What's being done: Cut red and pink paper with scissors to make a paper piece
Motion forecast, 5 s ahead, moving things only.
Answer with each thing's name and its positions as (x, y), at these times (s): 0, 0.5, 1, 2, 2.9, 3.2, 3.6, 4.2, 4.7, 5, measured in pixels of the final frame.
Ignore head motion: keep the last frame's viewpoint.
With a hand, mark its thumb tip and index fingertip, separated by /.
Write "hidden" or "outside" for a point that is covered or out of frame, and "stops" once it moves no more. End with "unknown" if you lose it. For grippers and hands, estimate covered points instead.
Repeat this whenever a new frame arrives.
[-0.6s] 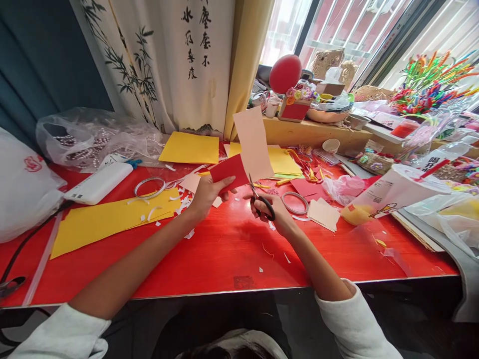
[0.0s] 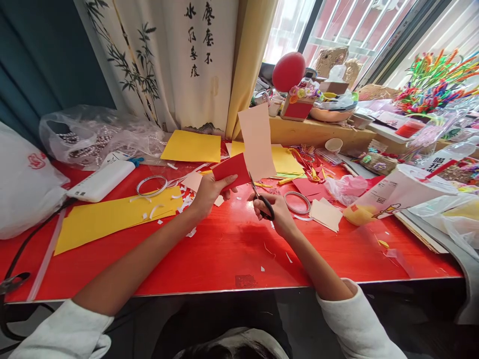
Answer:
black-handled scissors: (260, 199) (260, 200) (261, 200) (263, 199) (265, 199) (265, 200) (266, 193) (237, 215) (245, 221) (245, 221)
red paper piece: (231, 172) (232, 170) (233, 174) (237, 178) (240, 184) (240, 185) (238, 183) (237, 179) (247, 191) (323, 188)
large pink paper piece: (257, 142) (255, 143) (259, 150) (263, 157) (258, 163) (261, 164) (291, 213) stops
left hand: (239, 175)/(236, 180) (239, 176)/(234, 182) (242, 179)/(235, 185) (246, 186)/(236, 192) (249, 192)/(239, 195) (250, 194)/(238, 198) (246, 191)/(233, 194) (242, 181)/(240, 187) (251, 198)/(248, 204) (249, 191)/(246, 198)
right hand: (250, 200)/(252, 203) (249, 200)/(250, 203) (249, 200)/(252, 203) (252, 197)/(252, 201) (253, 197)/(260, 207) (253, 195)/(261, 207) (257, 191)/(259, 201) (244, 221)/(233, 208) (259, 197)/(260, 204) (333, 197)/(331, 197)

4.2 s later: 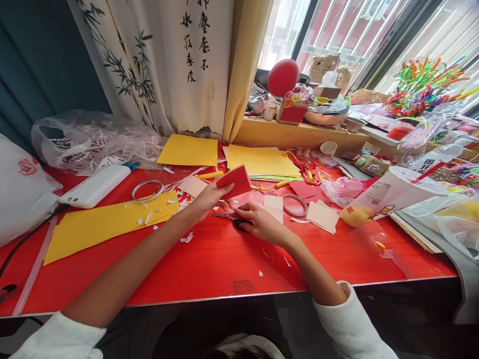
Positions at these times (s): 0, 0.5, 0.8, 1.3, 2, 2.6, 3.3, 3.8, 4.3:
black-handled scissors: (235, 219) (246, 228) stops
red paper piece: (234, 183) (244, 195) (319, 191) (284, 210) (243, 204) stops
stack of small pink paper pieces: (323, 216) (323, 216) (323, 216) (323, 216) (323, 216) (325, 215) (343, 206) (345, 212) (347, 217)
small pink paper cutout: hidden hidden hidden (316, 210) (329, 212) hidden hidden hidden hidden
left hand: (239, 185)/(237, 191) (248, 202)/(245, 208) (247, 195)/(244, 202) (277, 213)/(270, 216) (294, 215)/(291, 204) (313, 209)/(305, 207) (323, 210)/(330, 199) (318, 213)/(327, 203) (257, 202)/(253, 193)
right hand: (241, 225)/(231, 212) (256, 201)/(257, 208) (329, 200)/(327, 200) (326, 213)/(319, 218) (320, 218)/(340, 216) (322, 219)/(334, 213) (339, 214)/(353, 206) (348, 216)/(351, 211) (346, 219)/(347, 212)

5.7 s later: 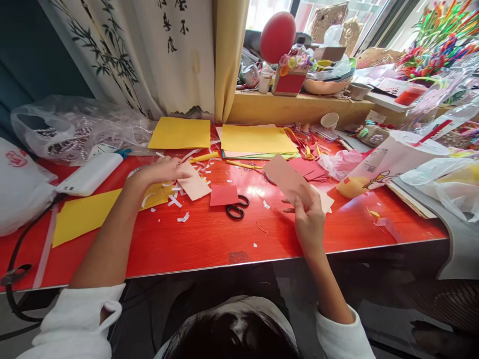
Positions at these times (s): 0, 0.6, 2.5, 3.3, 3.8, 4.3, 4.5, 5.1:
red paper piece: (224, 195) (224, 195) (229, 190) (226, 166) (230, 174) (229, 177) stops
large pink paper piece: (287, 179) (286, 181) (174, 175) stops
pink paper strip: (192, 182) (190, 154) (166, 166) stops
left hand: (192, 177)/(182, 166) (184, 150)/(181, 150) (230, 200)/(233, 196) (221, 161)/(222, 160) (224, 161)/(230, 160) (221, 166)/(229, 160) (226, 173)/(229, 160) (223, 169)/(226, 165)
right hand: (297, 198)/(303, 183) (297, 198)/(301, 184) (367, 204)/(372, 188) (241, 159)/(233, 165) (238, 167)/(235, 171) (240, 167)/(235, 176) (238, 168)/(236, 179) (238, 170)/(233, 174)

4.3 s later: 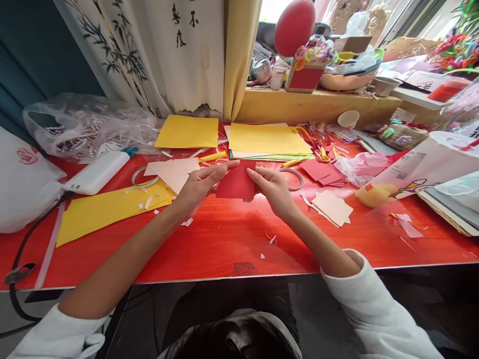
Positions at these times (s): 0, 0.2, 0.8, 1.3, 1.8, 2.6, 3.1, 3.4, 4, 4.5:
red paper piece: (237, 179) (236, 181) (237, 180) (236, 178) (236, 184) (235, 194) (240, 189) (238, 191) (244, 204) (261, 180)
left hand: (228, 169)/(237, 162) (233, 177)/(237, 162) (230, 172)/(234, 167) (228, 175)/(236, 167) (239, 181)/(238, 177) (234, 178)/(233, 180) (235, 179)/(235, 186) (236, 181)/(232, 191) (242, 192)/(237, 202) (250, 202)/(240, 211)
right hand: (249, 170)/(243, 180) (247, 171)/(244, 182) (246, 173)/(240, 177) (259, 158)/(242, 172) (245, 174)/(242, 171) (237, 182)/(243, 195) (242, 179)/(246, 192) (240, 179)/(243, 187) (238, 183)/(243, 191) (266, 160)/(268, 171)

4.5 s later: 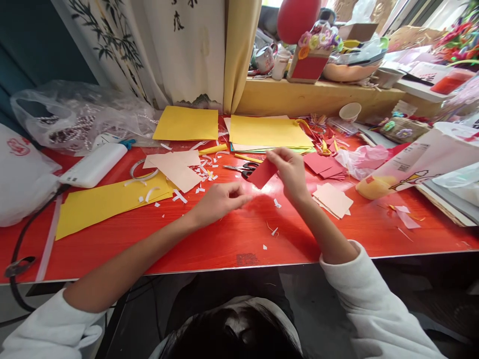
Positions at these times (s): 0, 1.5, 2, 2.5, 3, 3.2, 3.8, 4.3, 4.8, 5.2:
red paper piece: (263, 173) (244, 194) (247, 186) (256, 179) (243, 178) (243, 180) (238, 180) (239, 187) (241, 191) (241, 192)
left hand: (253, 194)/(242, 203) (246, 183)/(239, 192) (242, 177)/(239, 180) (245, 185)/(239, 194) (242, 186)/(242, 175) (243, 186)/(245, 175) (234, 170)/(234, 159) (236, 171)/(242, 169) (242, 176)/(243, 174) (242, 179)/(242, 176)
right hand: (269, 151)/(270, 163) (244, 171)/(247, 180) (250, 165)/(252, 175) (258, 159)/(258, 168) (245, 175)/(243, 160) (243, 175)/(242, 159) (247, 168)/(246, 171) (248, 170)/(245, 176) stops

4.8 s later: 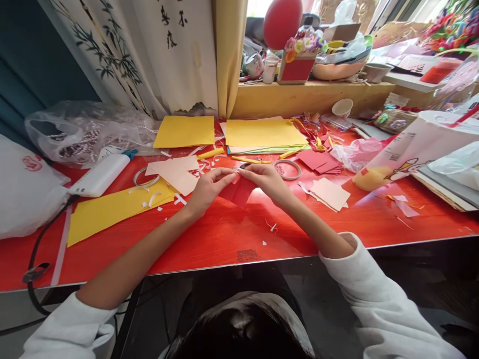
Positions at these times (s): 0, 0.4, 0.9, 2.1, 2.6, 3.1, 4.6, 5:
left hand: (236, 175)/(238, 174) (237, 178)/(238, 176) (237, 179)/(238, 177) (234, 175)/(232, 179) stops
right hand: (240, 170)/(241, 180) (240, 171)/(240, 179) (239, 172)/(239, 180) (242, 165)/(234, 177) (232, 180)/(230, 187) (232, 184)/(235, 190) (235, 175)/(238, 188) (234, 179)/(240, 188)

